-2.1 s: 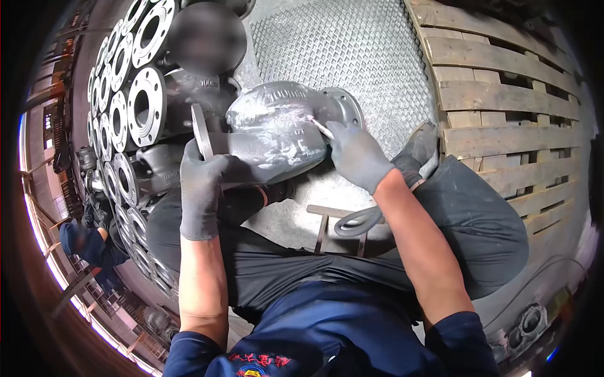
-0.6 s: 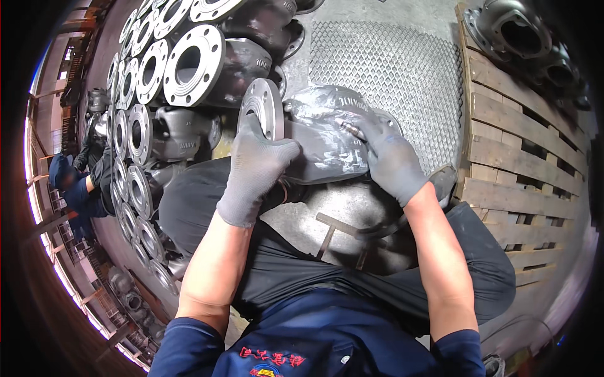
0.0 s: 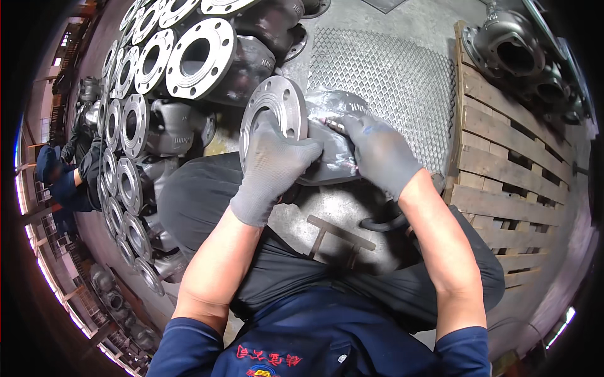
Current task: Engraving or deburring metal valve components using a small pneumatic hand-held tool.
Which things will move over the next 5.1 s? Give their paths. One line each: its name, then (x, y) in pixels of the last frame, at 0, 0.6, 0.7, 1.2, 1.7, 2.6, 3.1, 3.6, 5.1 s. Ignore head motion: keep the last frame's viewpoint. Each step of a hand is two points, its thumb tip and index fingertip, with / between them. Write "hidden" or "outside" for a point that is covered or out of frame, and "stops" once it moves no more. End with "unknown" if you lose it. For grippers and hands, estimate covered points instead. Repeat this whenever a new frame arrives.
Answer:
gray flanged cast valve body: (323, 135) (327, 139) (329, 139) (331, 141) stops
pneumatic pencil grinder with hose: (341, 129) (375, 144) (372, 159) (369, 169) (368, 168) (369, 177) (355, 165) (362, 161) (364, 167)
left hand: (312, 143)/(286, 117) (313, 140)/(287, 111) (312, 141)/(289, 111) (303, 139)/(289, 121) (306, 140)/(292, 123) (304, 139)/(291, 123) (309, 132)/(295, 117) (311, 130)/(296, 117) (317, 125)/(296, 109)
right hand: (360, 140)/(349, 122) (384, 159)/(379, 132) (382, 174)/(377, 150) (376, 186)/(369, 155) (376, 181)/(367, 158) (377, 192)/(370, 166) (370, 180)/(355, 153) (374, 177)/(360, 146) (371, 182)/(364, 156)

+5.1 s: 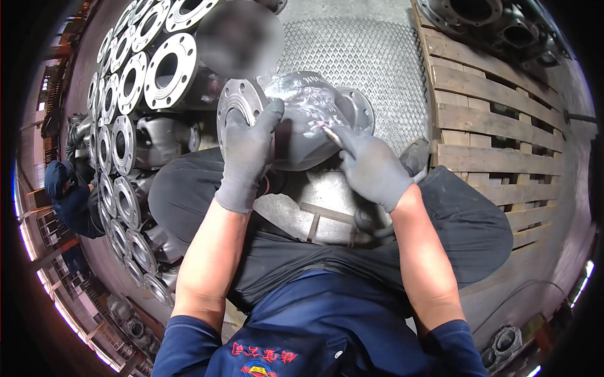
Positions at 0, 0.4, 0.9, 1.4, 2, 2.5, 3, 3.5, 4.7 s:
pneumatic pencil grinder with hose: (335, 139) (334, 130) (322, 141) (320, 140) (334, 138) (353, 126) (350, 115) (341, 136) (327, 124)
left hand: (278, 105)/(260, 98) (277, 101)/(274, 98) (271, 89)/(264, 87) (268, 88)/(268, 88) (263, 88)/(266, 92) (261, 91)/(265, 94) (259, 98)/(255, 97) (259, 98)/(258, 100) (244, 80)/(247, 84)
right hand: (344, 152)/(334, 129) (344, 146)/(324, 121) (328, 153)/(323, 123) (322, 152)/(320, 123) (340, 154)/(336, 127) (357, 139)/(350, 117) (354, 129)/(344, 110) (345, 150)/(337, 123) (327, 144)/(332, 113)

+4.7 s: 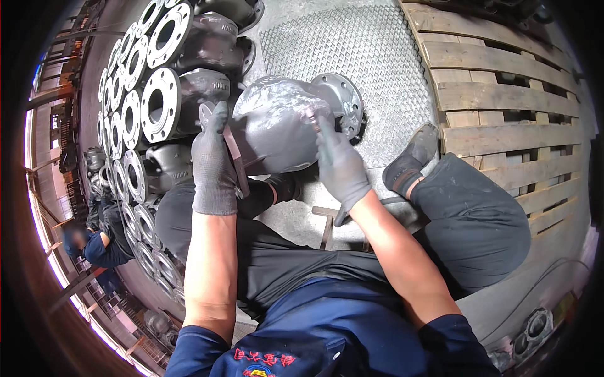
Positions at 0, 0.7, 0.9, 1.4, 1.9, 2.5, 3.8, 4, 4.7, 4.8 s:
pneumatic pencil grinder with hose: (317, 128) (323, 137) (316, 141) (349, 130) (346, 138) (341, 117) (335, 127) (335, 127) (336, 144) (336, 143)
left hand: (219, 105)/(228, 106) (220, 104)/(223, 104) (217, 105)/(222, 103) (241, 132)/(236, 128) (229, 179)/(216, 155) (227, 183)/(214, 155) (228, 180)/(215, 152) (229, 182)/(216, 151) (235, 169)/(224, 135) (235, 167)/(224, 136)
right hand: (321, 148)/(320, 116) (315, 155)/(323, 129) (314, 157)/(324, 130) (350, 146)/(354, 125) (352, 146)/(345, 134) (357, 115)/(353, 116) (350, 126)/(348, 125) (350, 126)/(349, 126) (344, 161)/(340, 137) (344, 160)/(340, 136)

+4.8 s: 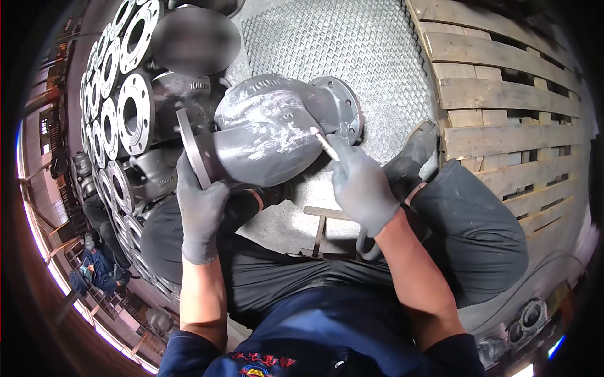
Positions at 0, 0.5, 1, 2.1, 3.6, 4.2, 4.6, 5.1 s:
pneumatic pencil grinder with hose: (328, 148) (333, 150) (332, 151) (327, 93) (379, 116) (353, 125) (353, 124) (368, 120)
left hand: (219, 179)/(205, 146) (220, 182)/(203, 145) (221, 182)/(204, 146) (221, 191)/(199, 151) (226, 165)/(209, 138) (236, 150)/(214, 131) stops
right hand: (337, 166)/(333, 139) (339, 169)/(335, 141) (339, 169)/(336, 141) (348, 94)/(331, 91) (378, 129)/(375, 115) (356, 133)/(350, 115) (358, 131)/(351, 113) (373, 131)/(365, 110)

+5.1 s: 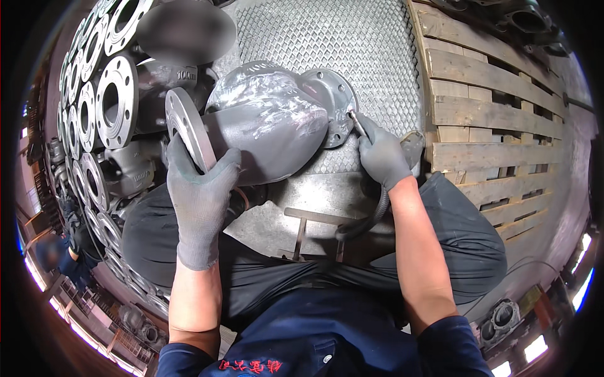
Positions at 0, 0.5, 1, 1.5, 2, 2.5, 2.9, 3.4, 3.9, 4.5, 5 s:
gray flanged cast valve body: (264, 122) (266, 121) (260, 117) (270, 127) (253, 150) (257, 145) (252, 134) (253, 126) stops
pneumatic pencil grinder with hose: (360, 127) (365, 129) (364, 134) (374, 148) (357, 152) (343, 146) (332, 147) (328, 142) (328, 139) (324, 129) (325, 124)
left hand: (231, 152)/(206, 131) (235, 146)/(213, 127) (243, 135)/(215, 111) (247, 191)/(217, 138) (217, 171)/(202, 151) (217, 162)/(199, 140) (201, 102)/(202, 103) (181, 99)/(194, 99) (172, 96)/(186, 92) (162, 93)/(178, 88) (163, 92)/(179, 87)
right hand: (364, 139)/(357, 117) (368, 141)/(359, 118) (369, 145)/(363, 124) (375, 166)/(374, 143) (362, 165)/(355, 142) (348, 156)/(341, 139) (338, 157)/(332, 140) (333, 151)/(329, 133) (328, 161)/(334, 131) (323, 153)/(331, 121) (326, 145)/(331, 116)

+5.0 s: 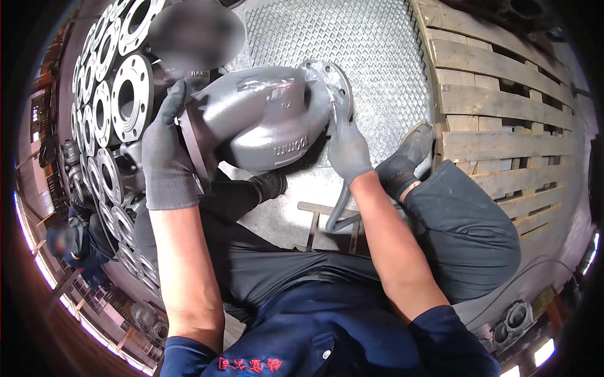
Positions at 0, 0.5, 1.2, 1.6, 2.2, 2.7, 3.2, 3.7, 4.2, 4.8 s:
gray flanged cast valve body: (260, 116) (259, 116) (255, 115) (251, 118) (252, 117) (253, 117) (248, 121) (247, 120) (255, 113) (262, 127)
pneumatic pencil grinder with hose: (335, 117) (337, 125) (308, 108) (305, 102) (297, 110) (295, 113) (283, 88) (282, 89) (382, 91) (406, 127)
left hand: (176, 87)/(191, 83) (177, 87)/(190, 84) (180, 87)/(195, 91) (179, 88)/(194, 92) (182, 88)/(193, 90) (183, 90)/(194, 90) (187, 89)/(202, 94) (189, 89)/(201, 94) (199, 72)/(209, 77) (227, 166)/(207, 128)
right hand: (336, 137)/(340, 109) (342, 141)/(342, 118) (314, 126)/(309, 96) (314, 121)/(301, 90) (315, 123)/(304, 99) (313, 125)/(301, 105) (310, 100)/(299, 89) (310, 99)/(295, 88) (386, 108)/(378, 88) (405, 142)/(404, 124)

